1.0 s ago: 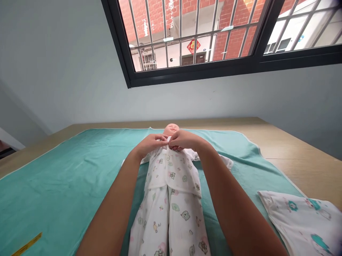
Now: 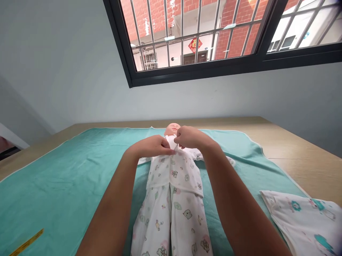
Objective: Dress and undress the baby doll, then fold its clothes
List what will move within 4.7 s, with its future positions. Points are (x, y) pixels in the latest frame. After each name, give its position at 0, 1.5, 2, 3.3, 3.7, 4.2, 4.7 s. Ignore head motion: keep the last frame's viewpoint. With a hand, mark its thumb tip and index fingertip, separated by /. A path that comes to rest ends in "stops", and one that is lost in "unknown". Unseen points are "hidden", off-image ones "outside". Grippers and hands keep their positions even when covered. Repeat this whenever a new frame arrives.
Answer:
right hand: (179, 144)/(180, 144) (176, 156)/(179, 155) (171, 157)/(176, 156) (174, 156)/(179, 153) (173, 157)/(177, 156) (171, 158)/(174, 156) (169, 157)/(167, 155)

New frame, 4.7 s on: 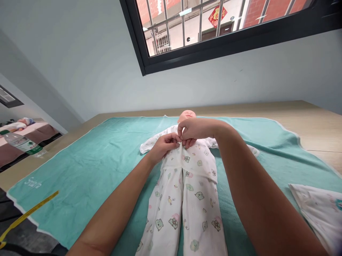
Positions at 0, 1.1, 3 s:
white printed baby shirt: (186, 151) (194, 148) (212, 145)
left hand: (181, 146)/(180, 143) (171, 141)/(167, 140) (150, 135)/(151, 134)
right hand: (183, 143)/(181, 141) (204, 143)/(202, 136) (236, 126)/(232, 126)

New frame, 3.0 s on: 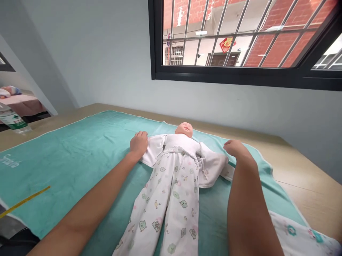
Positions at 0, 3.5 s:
baby doll: (181, 148) (169, 145)
white printed baby shirt: (202, 160) (164, 156)
left hand: (147, 137)/(148, 136) (152, 139)/(155, 142)
right hand: (226, 148)/(222, 146) (169, 137)/(169, 135)

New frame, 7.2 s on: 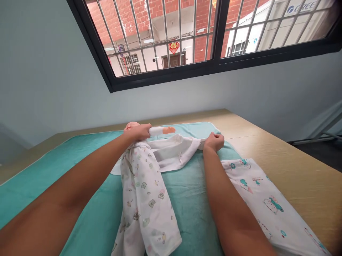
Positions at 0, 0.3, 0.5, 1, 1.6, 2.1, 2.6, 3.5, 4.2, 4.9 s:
baby doll: (136, 147) (136, 148) (145, 148) (151, 148) stops
white printed baby pants: (144, 193) (144, 193) (144, 193) (144, 193) (132, 182) (130, 183) (135, 198) (139, 203) (146, 224) (152, 225)
left hand: (147, 137)/(149, 134) (150, 137)/(150, 134) (163, 139)/(161, 136) (157, 137)/(159, 138) (138, 147)/(140, 152) (137, 151)/(136, 158) (141, 172)/(134, 171) (134, 176)/(124, 185) (135, 200)/(127, 205) unknown
right hand: (213, 134)/(212, 135) (210, 134)/(210, 135) (208, 133)/(208, 135) (195, 125)/(194, 128) (155, 145)/(159, 148) (150, 151)/(157, 152) (156, 154)/(164, 159) (161, 169)/(166, 179) (160, 212)/(174, 203) (165, 237)/(163, 204)

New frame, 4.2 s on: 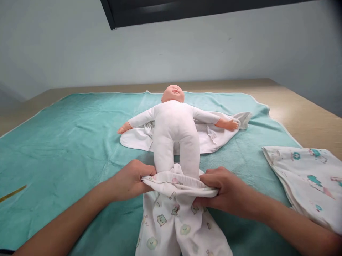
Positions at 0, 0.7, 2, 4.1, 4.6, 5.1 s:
white printed baby pants: (177, 215) (180, 211) (180, 223) hidden hidden hidden
right hand: (194, 202)/(215, 196) (210, 240)/(197, 192) (202, 234)/(204, 231) unknown

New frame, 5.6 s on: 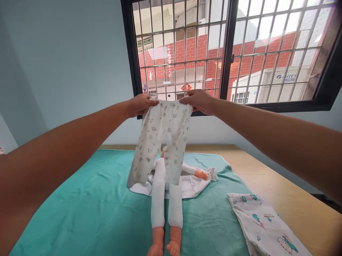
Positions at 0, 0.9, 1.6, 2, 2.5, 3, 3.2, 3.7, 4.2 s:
white printed baby pants: (164, 135) (169, 141) (172, 153) (170, 149) (171, 143) (170, 146) (171, 149) (171, 144) (171, 185)
left hand: (162, 101)/(157, 101) (163, 127)/(166, 125) (173, 142)/(174, 141) (170, 129)/(163, 131) (168, 113)/(168, 113) (170, 114)/(175, 113) (174, 111)/(175, 114) (170, 131)/(172, 132) (172, 172)/(174, 172)
right hand: (176, 101)/(186, 98) (167, 120)/(173, 120) (175, 134)/(181, 133) (174, 124)/(186, 124) (172, 112)/(175, 110) (170, 114)/(171, 116) (162, 126)/(169, 122) (169, 113)/(169, 112) (167, 126)/(169, 132)

